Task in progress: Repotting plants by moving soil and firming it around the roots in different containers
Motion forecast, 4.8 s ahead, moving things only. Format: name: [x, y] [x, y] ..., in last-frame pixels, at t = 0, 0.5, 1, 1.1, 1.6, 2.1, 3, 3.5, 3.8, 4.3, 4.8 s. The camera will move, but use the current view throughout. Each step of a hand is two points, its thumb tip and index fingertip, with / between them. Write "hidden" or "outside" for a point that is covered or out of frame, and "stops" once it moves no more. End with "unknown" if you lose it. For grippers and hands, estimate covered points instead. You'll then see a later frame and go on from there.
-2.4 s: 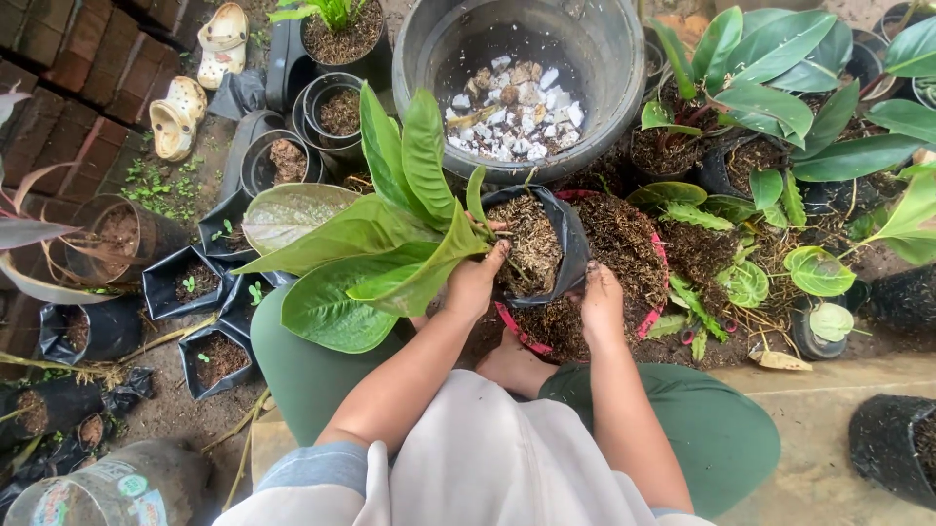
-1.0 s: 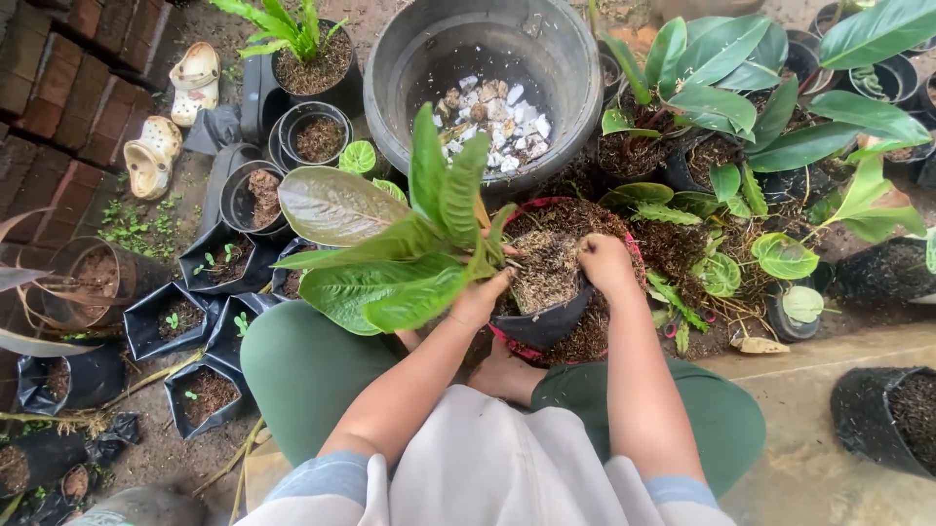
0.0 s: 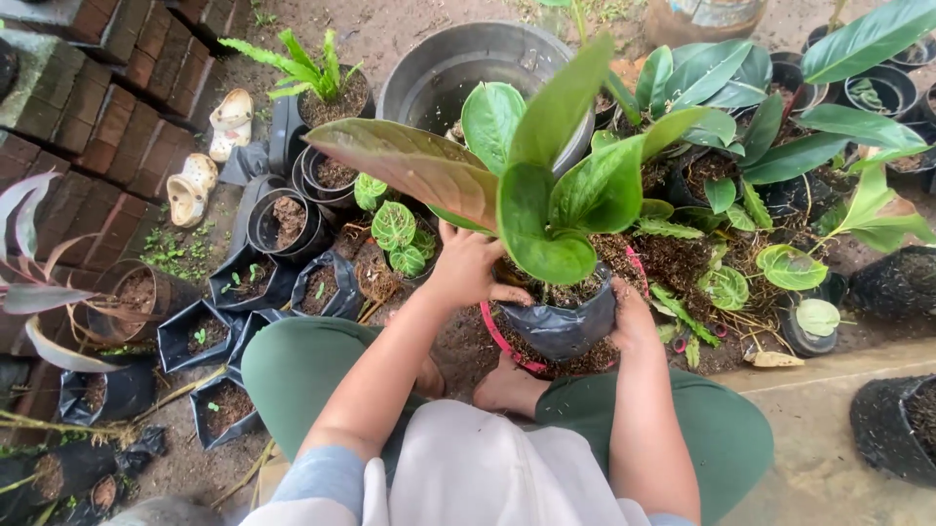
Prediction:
large-leaved anthurium plant with root ball: [534, 205] [452, 271] [462, 250] [450, 238] [442, 249] [452, 255] [479, 287] [450, 255] [444, 251] [435, 255] [438, 261]
black plastic grow bag: [563, 314] [575, 298] [572, 309] [571, 290] [558, 285] [561, 286] [576, 301] [558, 304] [558, 272] [565, 274] [574, 301]
left hand: [527, 306]/[524, 238] [546, 283]/[536, 236] [537, 274]/[511, 252] [534, 275]/[508, 257] [515, 268]/[496, 268] [520, 269]/[515, 268] [527, 276]/[515, 270] [533, 278]/[522, 272] [514, 279]/[503, 272] [504, 259]/[499, 261] [516, 296]/[508, 286]
right hand: [609, 273]/[604, 286] [618, 276]/[604, 280] [630, 270]/[617, 280] [628, 267]/[609, 265] [602, 291]/[590, 303] [603, 283]/[614, 282] [573, 263]/[575, 260] [593, 269]/[600, 251] [527, 318]/[531, 289] [573, 322]/[580, 316] [587, 266]/[580, 268]

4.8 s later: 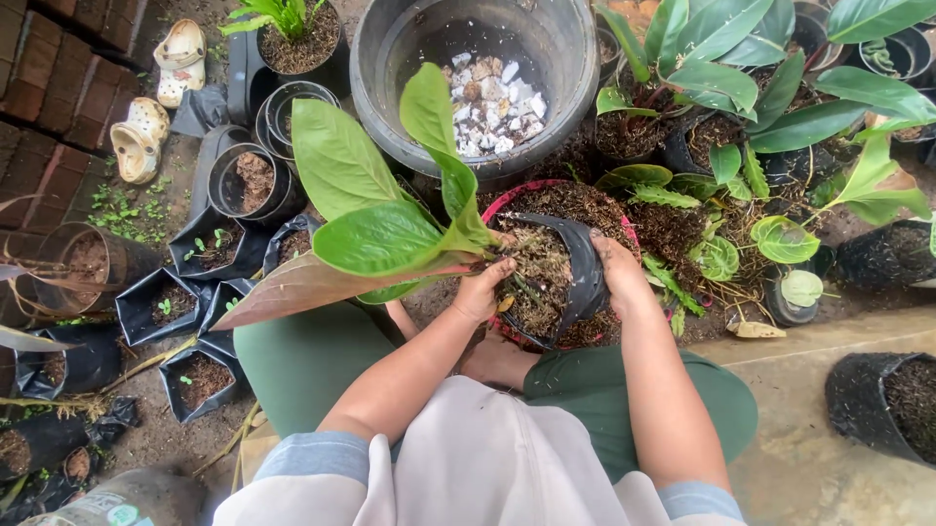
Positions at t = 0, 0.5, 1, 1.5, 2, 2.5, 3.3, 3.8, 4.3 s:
large-leaved anthurium plant with root ball: [431, 234] [432, 229] [435, 240] [434, 248] [436, 243] [436, 246] [446, 262] [448, 236] [453, 220]
black plastic grow bag: [576, 275] [577, 272] [592, 277] [582, 259] [586, 255] [579, 260] [593, 278] [604, 277] [605, 283]
left hand: [515, 270]/[507, 259] [513, 254]/[501, 236] [498, 249]/[489, 241] [501, 231]/[504, 247] [514, 230]/[509, 246] [509, 240]/[509, 245] [524, 281]/[511, 272] [564, 264]/[537, 274] [548, 265]/[552, 228]
right hand: [591, 237]/[583, 239] [594, 247]/[584, 247] [633, 265]/[627, 276] [616, 274]/[605, 278] [621, 264]/[614, 269] [606, 241]/[602, 248] [629, 251]/[621, 256] [639, 253]/[633, 256] [632, 245]/[635, 254]

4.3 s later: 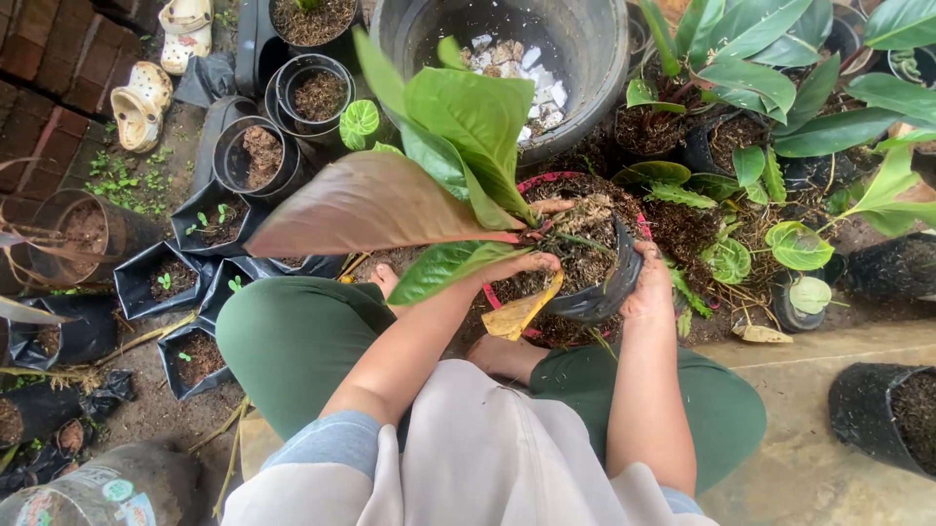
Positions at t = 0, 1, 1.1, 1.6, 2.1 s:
large-leaved anthurium plant with root ball: [461, 205] [427, 210] [427, 210] [426, 206] [449, 218]
black plastic grow bag: [611, 278] [588, 248] [588, 245] [603, 245] [605, 255]
left hand: [556, 257]/[562, 218] [534, 224]/[508, 204] [526, 225]/[504, 207] [516, 225]/[494, 215] [548, 239]/[537, 212]
right hand: [641, 240]/[644, 249] [614, 253]/[600, 254] [616, 256]/[602, 259] [640, 248]/[634, 256] [638, 234]/[642, 228]

